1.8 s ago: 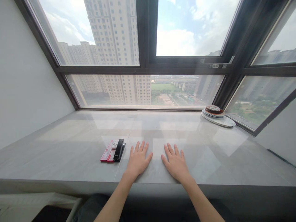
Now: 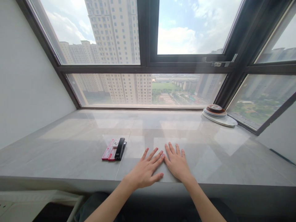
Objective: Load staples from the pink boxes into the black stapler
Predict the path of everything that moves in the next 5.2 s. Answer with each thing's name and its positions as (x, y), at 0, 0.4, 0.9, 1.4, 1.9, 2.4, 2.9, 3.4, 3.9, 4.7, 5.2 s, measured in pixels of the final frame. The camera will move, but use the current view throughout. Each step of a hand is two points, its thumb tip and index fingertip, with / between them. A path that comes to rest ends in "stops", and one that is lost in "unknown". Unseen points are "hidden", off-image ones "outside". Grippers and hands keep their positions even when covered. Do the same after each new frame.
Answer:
black stapler: (120, 149) (120, 149) (118, 150) (152, 148) (156, 146) (161, 146) (161, 146) (161, 146) (161, 146) (161, 146) (160, 152)
pink staple box: (112, 155) (112, 155) (112, 155) (112, 155) (112, 155) (133, 156) (155, 158) (159, 159) (155, 158) (159, 162) (156, 163)
left hand: (164, 174)/(167, 157) (159, 166)/(157, 150) (151, 182)/(154, 167) (151, 164)/(153, 156) (153, 160)/(152, 149) (124, 156)/(121, 148) (150, 163)/(155, 151) (149, 163)/(151, 151) (149, 163)/(151, 152) (147, 152)/(145, 146) (149, 159)/(147, 155)
right hand: (166, 156)/(166, 145) (165, 154)/(166, 145) (115, 144)/(123, 137) (154, 147)/(150, 140) (164, 136)/(164, 134) (178, 151)/(177, 149) (159, 156)/(161, 162) (164, 155)/(165, 155) (158, 156)/(157, 157) (157, 160)/(157, 158) (152, 153)/(151, 152)

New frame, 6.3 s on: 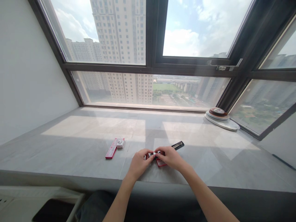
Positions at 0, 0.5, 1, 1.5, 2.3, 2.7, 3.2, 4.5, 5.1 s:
right hand: (157, 154)/(156, 154) (160, 151)/(160, 152) (159, 152)/(159, 155) (160, 152)/(159, 155) (160, 150)/(159, 154) stops

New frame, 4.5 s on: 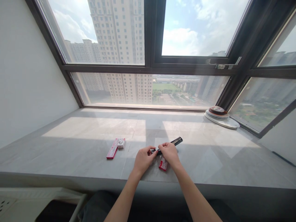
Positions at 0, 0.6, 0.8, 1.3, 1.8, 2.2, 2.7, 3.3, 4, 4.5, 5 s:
black stapler: (165, 147) (165, 147) (164, 147) (169, 151) (163, 150) (174, 154) (167, 155) stops
pink staple box: (163, 164) (163, 164) (163, 164) (163, 164) (163, 164) (158, 161) (161, 161) stops
pink staple box: (111, 153) (111, 153) (111, 153) (111, 153) (111, 153) (111, 153) (111, 153) (144, 161) (161, 159) stops
pink staple box: (116, 142) (116, 142) (116, 142) (116, 142) (116, 142) (116, 142) (116, 142) (116, 142) (117, 144) (143, 159) (162, 156)
left hand: (157, 151)/(156, 150) (157, 152)/(157, 150) (155, 153)/(155, 150) (158, 155)/(157, 151) (156, 156)/(158, 152) (160, 168)/(162, 153) (136, 152)/(134, 145) (145, 166)/(145, 153) (117, 144)/(119, 139) (144, 165)/(143, 153) (161, 159)/(159, 143)
right hand: (160, 146)/(160, 149) (160, 148)/(160, 150) (160, 148)/(160, 153) (179, 143)/(177, 143) (163, 150)/(163, 149) (172, 149)/(172, 150) (172, 151)/(170, 149) (170, 153)/(168, 152) stops

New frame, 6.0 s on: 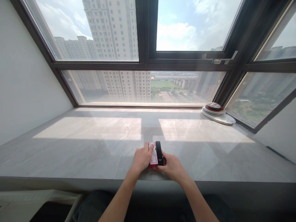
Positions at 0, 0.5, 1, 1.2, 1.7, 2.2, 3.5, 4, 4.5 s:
black stapler: (159, 153) (194, 147) (204, 146) (208, 145) (209, 148) stops
pink staple box: (154, 162) (192, 154) (205, 155) stops
pink staple box: (154, 160) (192, 153) (205, 153) stops
pink staple box: (154, 157) (192, 150) (206, 151) stops
small white staple box: (152, 147) (187, 142) (198, 142) stops
left hand: (153, 145)/(152, 146) (187, 140)/(182, 140) (198, 140)/(187, 137) (177, 149)/(173, 143) (139, 154)/(140, 144) (141, 150)/(140, 140) (143, 147)/(140, 139) stops
right hand: (156, 167)/(156, 154) (194, 160)/(193, 156) unknown

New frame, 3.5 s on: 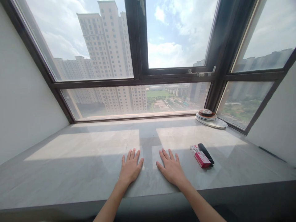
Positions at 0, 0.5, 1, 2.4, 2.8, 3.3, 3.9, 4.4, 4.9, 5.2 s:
black stapler: (206, 154) (206, 154) (206, 154) (204, 154) (164, 160) (166, 165) (164, 166) (165, 167) (151, 165) (152, 164)
pink staple box: (202, 162) (202, 162) (202, 162) (201, 161) (158, 167) (138, 167) (140, 169) (141, 166) (150, 178) (150, 178)
pink staple box: (202, 160) (202, 160) (202, 160) (201, 159) (157, 165) (137, 165) (123, 160) stops
pink staple box: (203, 158) (203, 158) (203, 158) (202, 157) (157, 163) (137, 163) (116, 173) stops
small white staple box: (195, 149) (195, 149) (195, 149) (194, 150) (157, 154) (143, 149) stops
left hand: (142, 160)/(139, 151) (142, 159)/(140, 151) (142, 159)/(140, 150) (148, 170)/(144, 158) (148, 169)/(145, 158) (141, 165)/(136, 160) (119, 171)/(114, 171) (145, 165)/(140, 159) (154, 183)/(154, 170) (149, 182)/(150, 168)

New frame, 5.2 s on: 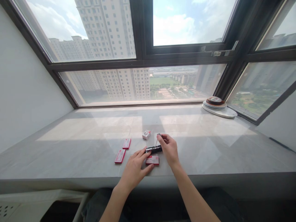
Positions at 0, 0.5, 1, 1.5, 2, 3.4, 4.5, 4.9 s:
black stapler: (154, 149) (162, 148) (162, 148) (162, 148) (162, 148) (162, 148) (153, 148) (154, 149)
pink staple box: (153, 160) (155, 160) (157, 159) (149, 160) (148, 161) (153, 158) (133, 159) (124, 157)
left hand: (152, 165)/(152, 152) (151, 165)/(150, 158) (147, 164)/(147, 158) (146, 164)/(146, 157) (145, 165)/(145, 157) (148, 159)/(149, 153) (136, 159)/(134, 159) (128, 156)/(127, 150)
right hand: (159, 137)/(158, 138) (169, 150)/(170, 158) (165, 150)/(166, 154) (149, 149)/(150, 152) (147, 150)/(148, 152) (175, 152)/(177, 149) (149, 149)/(152, 146) (149, 149)/(152, 145)

